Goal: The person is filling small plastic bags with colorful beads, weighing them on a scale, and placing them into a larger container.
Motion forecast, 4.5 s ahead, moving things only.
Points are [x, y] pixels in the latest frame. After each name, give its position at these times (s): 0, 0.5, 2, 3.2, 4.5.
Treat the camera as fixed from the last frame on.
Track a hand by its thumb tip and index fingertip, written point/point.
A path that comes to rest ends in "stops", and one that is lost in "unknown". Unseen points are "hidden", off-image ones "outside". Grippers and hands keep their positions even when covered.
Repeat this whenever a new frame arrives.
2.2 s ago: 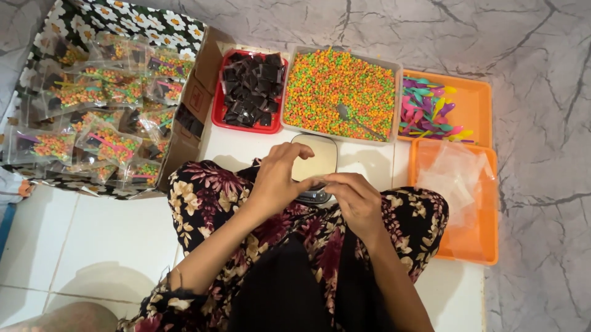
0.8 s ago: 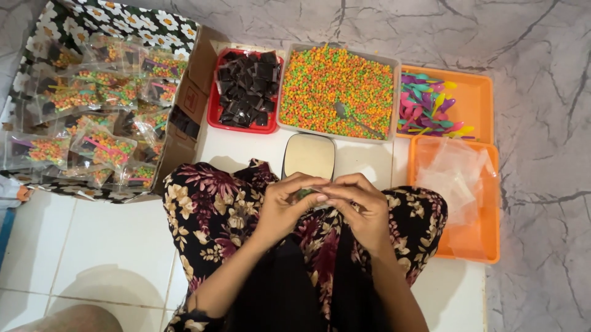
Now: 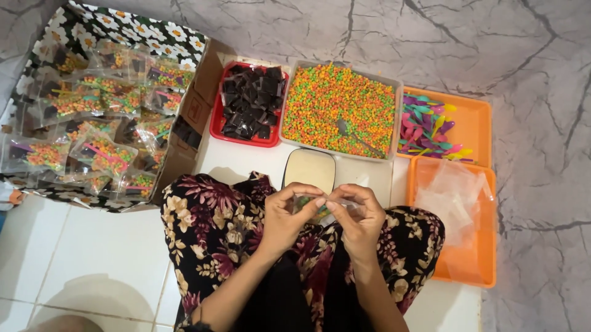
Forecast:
clear plastic bag of colorful beads: [319, 207] [303, 193] hidden hidden hidden
left hand: [326, 203]/[321, 195] [289, 191]/[291, 185] [264, 179]/[257, 178] [279, 195]/[276, 179] [358, 229]/[352, 188]
right hand: [326, 203]/[339, 186] [329, 187]/[339, 170] [359, 183]/[362, 177] [457, 239]/[468, 225] [393, 215]/[398, 198]

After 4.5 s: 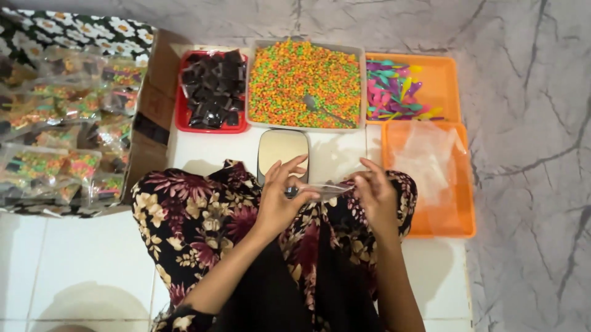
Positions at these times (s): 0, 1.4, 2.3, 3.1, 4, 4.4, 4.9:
clear plastic bag: [325, 190] [311, 179] [329, 133] [295, 136] [252, 134] [242, 136] [264, 127]
small pink plastic spoon: hidden hidden hidden [322, 118] [253, 135] [246, 136] [262, 127]
metal spoon: [325, 111] [325, 111] [325, 111] [325, 111] [330, 112] [326, 109] [311, 103]
left hand: [321, 196]/[308, 156] [319, 200]/[327, 173] [349, 148]/[333, 120] [298, 151]/[294, 124] [273, 140]/[255, 117] [268, 143]/[242, 119] [286, 138]/[261, 111]
right hand: [358, 178]/[361, 160] [326, 191]/[334, 190] [387, 113]/[388, 112] [339, 119]/[336, 116] [347, 122]/[344, 121] [342, 123]/[340, 117] [319, 94]/[317, 92]

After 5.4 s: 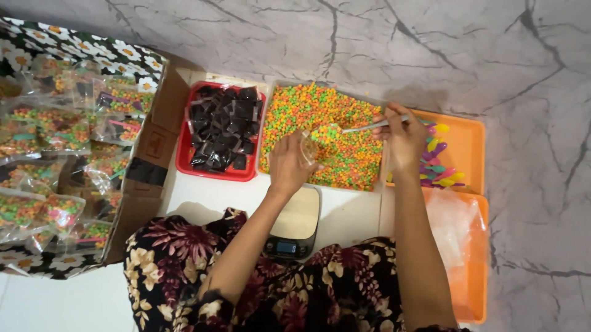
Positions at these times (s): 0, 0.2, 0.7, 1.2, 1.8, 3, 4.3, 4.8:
clear plastic bag: [308, 149] [321, 147] [281, 164] [304, 149] [290, 155] [323, 146] [310, 144] [317, 138]
metal spoon: [358, 128] [353, 135] [362, 131] [355, 129] [368, 107] [353, 140] [367, 145] [366, 156]
left hand: [322, 170]/[302, 133] [332, 164]/[316, 130] [308, 179]/[280, 147] [319, 166]/[301, 132] [316, 174]/[288, 137] [334, 166]/[319, 131] [321, 158]/[312, 127] [330, 145]/[315, 132]
right hand: [391, 112]/[392, 105] [373, 124]/[370, 109] [379, 142]/[377, 134] [391, 125]/[390, 116] [393, 121]/[391, 112] [369, 133]/[370, 116] [406, 148]/[409, 139] [391, 164]/[396, 154]

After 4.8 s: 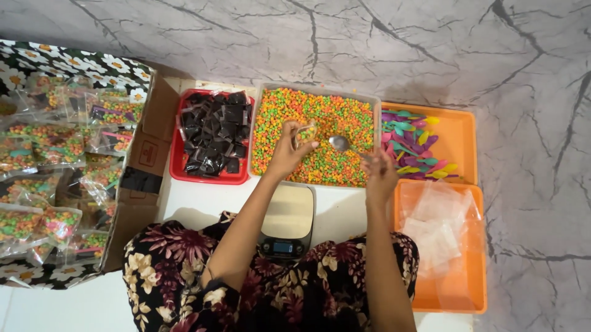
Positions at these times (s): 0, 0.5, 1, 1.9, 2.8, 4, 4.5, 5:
clear plastic bag: [305, 136] [300, 155] [287, 197] [273, 202] [273, 202] [237, 163] [237, 170] [259, 216]
metal spoon: [355, 151] [332, 156] stops
small dark brown sachet: hidden hidden hidden hidden hidden hidden [198, 137] [246, 214]
left hand: [317, 142]/[302, 129] [291, 141]/[301, 122] [265, 174]/[279, 148] [231, 225]/[225, 221] [227, 221]/[225, 210] [224, 149]/[221, 142] [192, 133]/[192, 133] [243, 201]/[244, 196]
right hand: [379, 158]/[384, 148] [308, 164]/[315, 132] [305, 187]/[309, 168] [312, 197]/[319, 189] [308, 204]/[315, 200] [244, 165]/[242, 161] [244, 173]/[241, 169] [268, 225]/[268, 224]

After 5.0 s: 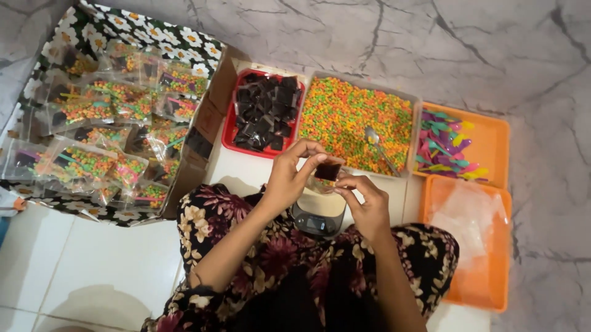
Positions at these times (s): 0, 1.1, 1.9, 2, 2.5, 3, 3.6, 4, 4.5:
clear plastic bag: [324, 183] [349, 203] [338, 209] [338, 209] [337, 231] [348, 232] [349, 247] [349, 249] [344, 241]
small dark brown sachet: [328, 170] [350, 202] [337, 209] [337, 207] hidden hidden hidden hidden hidden
left hand: [327, 158]/[327, 154] [351, 203]/[346, 202] [339, 217]/[333, 195] [344, 225]/[346, 204] [347, 234]/[352, 216] [361, 247]/[365, 223] [360, 249]/[359, 237] [362, 246]/[357, 240] [356, 239]/[356, 231]
right hand: [337, 188]/[337, 186] [367, 212]/[366, 215] [353, 224]/[351, 227] [359, 222]/[360, 225] [351, 246]/[350, 229] [365, 237]/[364, 229] [368, 249]/[377, 237] [363, 246]/[376, 238] [364, 242]/[379, 227]

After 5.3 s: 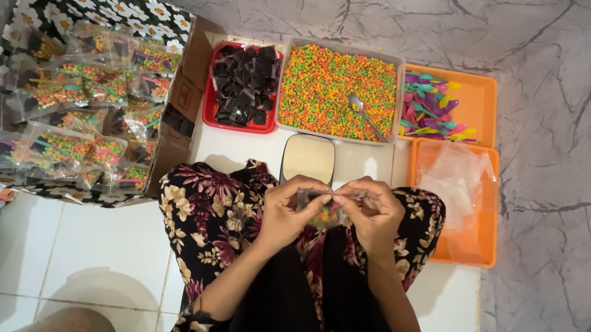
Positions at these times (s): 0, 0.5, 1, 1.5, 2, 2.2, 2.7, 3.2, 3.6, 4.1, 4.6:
clear plastic bag: [324, 211] [285, 175] [133, 142] [34, 108] [34, 108] [34, 108] hidden hidden hidden hidden hidden
small dark brown sachet: hidden [272, 168] [103, 157] [5, 119] [5, 119] hidden hidden hidden hidden hidden hidden
empty clear plastic bag: hidden hidden hidden hidden hidden hidden hidden [456, 205] [498, 205] [400, 212] [347, 207]
left hand: [328, 196]/[325, 190] [263, 167]/[259, 160] [81, 171]/[69, 164] outside [202, 144]/[198, 134] [266, 168]/[264, 162] [259, 163]/[259, 158] [278, 163]/[274, 173] [304, 176]/[304, 166] [364, 197]/[373, 182] [351, 214]/[347, 182]
right hand: [335, 199]/[350, 184] [373, 166]/[381, 154] [369, 174]/[369, 166] [365, 170]/[366, 167] [361, 173]/[361, 165] [362, 167]/[364, 161] [460, 190]/[470, 179] [468, 210]/[490, 209] [526, 206]/[533, 205] [443, 208]/[453, 203] [368, 218]/[369, 198]

